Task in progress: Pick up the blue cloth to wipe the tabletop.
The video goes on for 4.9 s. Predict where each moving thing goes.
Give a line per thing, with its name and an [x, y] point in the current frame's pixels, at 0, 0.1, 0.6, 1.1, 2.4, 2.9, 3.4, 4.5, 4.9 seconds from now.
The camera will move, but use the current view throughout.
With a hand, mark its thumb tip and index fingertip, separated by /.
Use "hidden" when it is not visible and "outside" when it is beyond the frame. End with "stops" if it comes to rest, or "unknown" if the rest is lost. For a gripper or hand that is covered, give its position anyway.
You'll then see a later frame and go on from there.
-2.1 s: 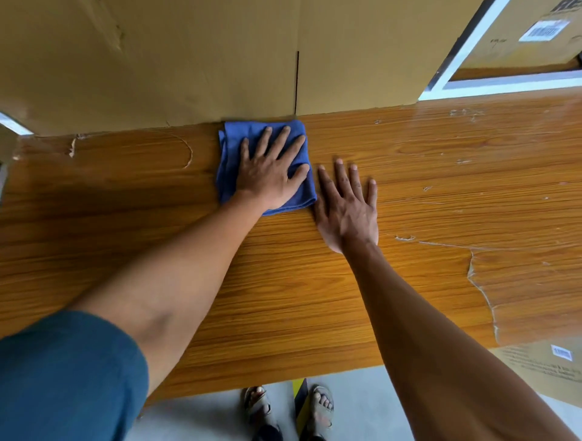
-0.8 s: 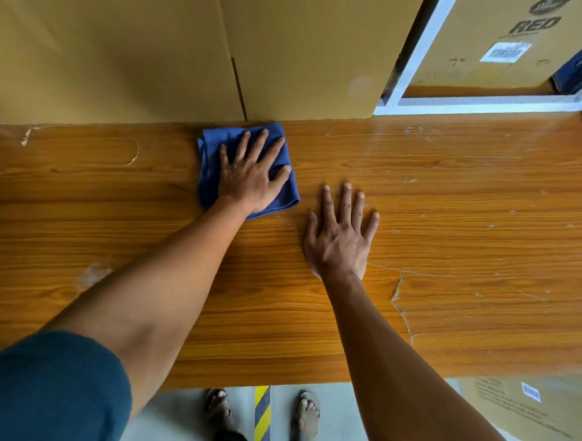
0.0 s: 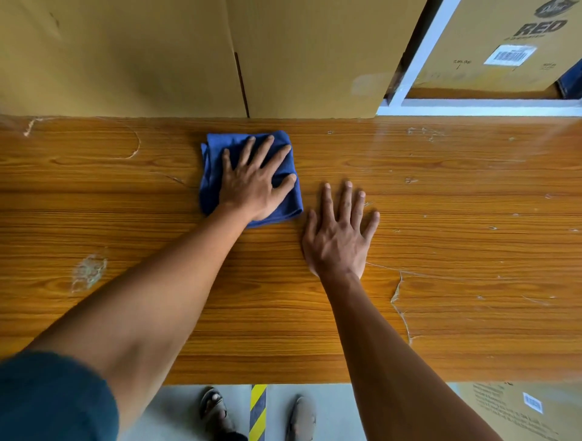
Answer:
folded blue cloth: [251, 178] [252, 163] [248, 162] [245, 258] [253, 231] [238, 265] [302, 314] [330, 317] [323, 269]
left hand: [294, 174]/[284, 145] [293, 158]/[283, 132] [289, 157]/[279, 132] [291, 255]/[283, 217] [297, 228]/[286, 193] [283, 263]/[275, 224] [352, 322]/[346, 275] [378, 313]/[368, 270] [370, 266]/[356, 227]
right hand: [316, 210]/[334, 186] [316, 210]/[334, 185] [314, 209]/[333, 183] [324, 240]/[334, 207] [325, 238]/[334, 206] [322, 240]/[333, 208] [390, 266]/[398, 232] [405, 250]/[414, 219] [405, 250]/[414, 220]

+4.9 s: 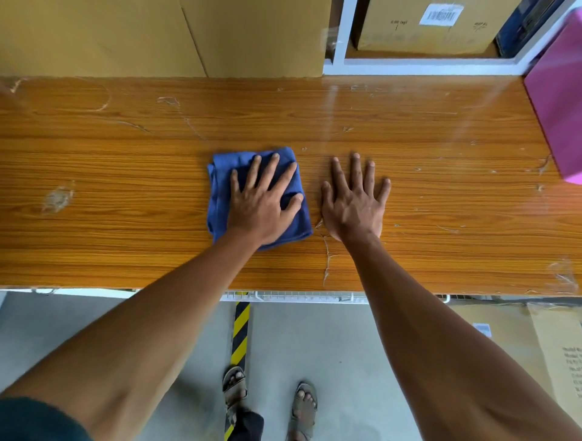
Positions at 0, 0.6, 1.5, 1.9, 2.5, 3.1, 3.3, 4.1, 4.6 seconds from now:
folded blue cloth: [258, 198] [260, 183] [255, 171] [259, 123] [256, 129] [246, 114] [244, 122] [248, 125] [251, 143]
left hand: [298, 195]/[290, 163] [299, 178]/[287, 150] [296, 160]/[283, 134] [295, 112]/[284, 90] [293, 128]/[290, 102] [282, 108]/[275, 84] [280, 117]/[272, 93] [286, 120]/[278, 94] [289, 140]/[281, 112]
right hand: [329, 181]/[342, 157] [329, 182]/[342, 158] [326, 174]/[337, 156] [318, 130]/[331, 108] [318, 126]/[333, 104] stops

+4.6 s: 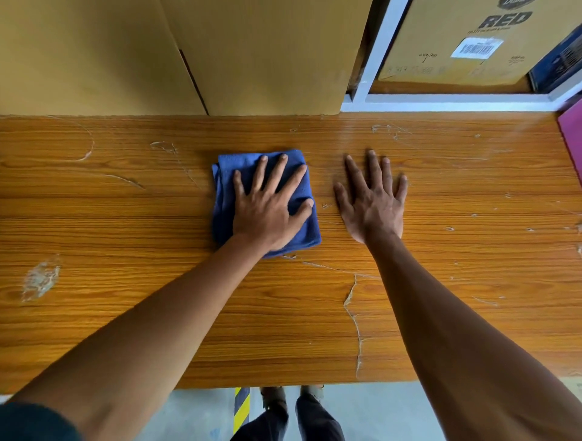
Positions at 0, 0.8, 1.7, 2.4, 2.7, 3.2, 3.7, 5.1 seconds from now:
folded blue cloth: [266, 203] [309, 182] [340, 170] [337, 188] [337, 159] [336, 152] [337, 154] [342, 195]
left hand: [310, 201]/[299, 165] [352, 183]/[345, 150] [381, 169]/[370, 138] [379, 192]/[370, 159] [380, 158]/[368, 130] [379, 151]/[369, 122] [380, 153]/[369, 124] [385, 193]/[375, 159]
right hand: [341, 182]/[356, 154] [390, 177]/[402, 150] [400, 174]/[407, 150] [400, 175]/[408, 150] [399, 174]/[407, 150] [399, 173]/[408, 147] [397, 175]/[406, 149] [414, 216]/[420, 186]

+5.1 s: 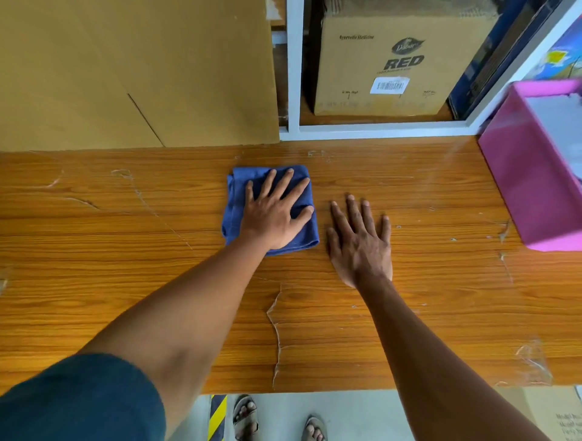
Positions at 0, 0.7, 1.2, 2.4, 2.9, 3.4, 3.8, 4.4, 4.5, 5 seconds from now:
folded blue cloth: [271, 210] [273, 204] [271, 212] [267, 273] [273, 308] [291, 301] [295, 298] [325, 309] [326, 305] [338, 326]
left hand: [310, 208]/[304, 178] [313, 203]/[307, 176] [311, 210]/[305, 181] [313, 273]/[307, 237] [319, 308]/[313, 268] [316, 276]/[309, 246] [233, 256]/[232, 242] [260, 266]/[259, 236] [261, 264]/[261, 234] [263, 288]/[259, 252]
right hand: [335, 227]/[341, 200] [334, 226]/[340, 200] [335, 227]/[340, 200] [342, 274]/[345, 241] [342, 272]/[344, 241] [376, 268]/[390, 241] [251, 283]/[267, 250] [292, 284]/[293, 253] [293, 280]/[296, 248] [298, 302]/[303, 267]

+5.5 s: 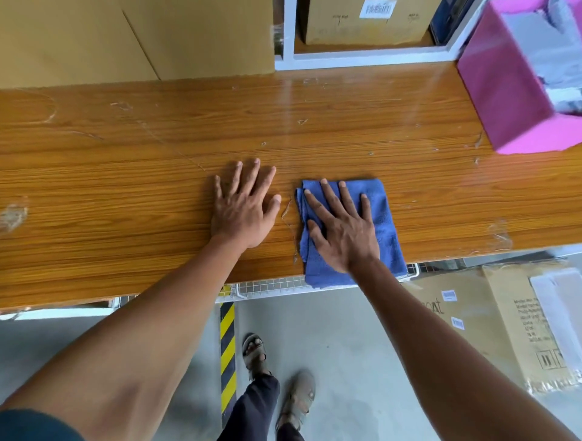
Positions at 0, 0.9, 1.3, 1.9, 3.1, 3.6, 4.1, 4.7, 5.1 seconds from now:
folded blue cloth: [351, 232] [356, 201] [355, 190] [346, 166] [337, 146] [339, 169] [330, 120] [324, 129] [321, 107]
left hand: [277, 192]/[269, 164] [277, 193]/[268, 164] [277, 193]/[269, 163] [286, 158]/[278, 133] [281, 140]/[275, 119] [283, 140]/[276, 118] [282, 120]/[275, 99] [275, 106]/[270, 85] [273, 106]/[268, 84]
right hand: [313, 221]/[314, 190] [319, 191]/[322, 163] [318, 177]/[322, 150] [315, 151]/[313, 127] [306, 133]/[307, 111] [306, 156]/[309, 132] [298, 106]/[302, 87] [296, 122]/[294, 99] [291, 98]/[293, 78]

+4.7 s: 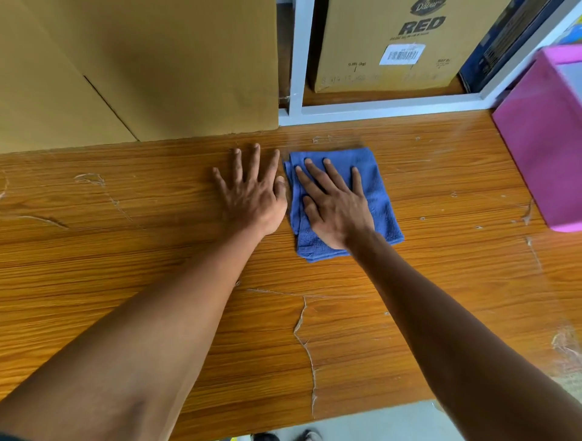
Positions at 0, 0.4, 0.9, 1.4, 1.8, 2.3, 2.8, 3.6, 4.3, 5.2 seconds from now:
folded blue cloth: [342, 203] [337, 174] [343, 180] [344, 181] [341, 166] [346, 173] [362, 178] [392, 202] [382, 166] [394, 264]
left hand: [281, 175]/[274, 148] [278, 175]/[271, 148] [280, 174]/[271, 148] [284, 174]/[272, 148] [281, 173]/[272, 146] [282, 175]/[272, 148] [280, 173]/[271, 147] [319, 175]/[311, 148] [321, 169]/[313, 140] [319, 184]/[311, 156]
right hand: [307, 198]/[304, 167] [301, 166]/[302, 139] [306, 174]/[307, 145] [308, 175]/[308, 147] [305, 161]/[306, 134] [312, 165]/[314, 138] [327, 169]/[330, 141] [354, 196]/[353, 166] [345, 160]/[345, 132] [353, 257]/[357, 222]

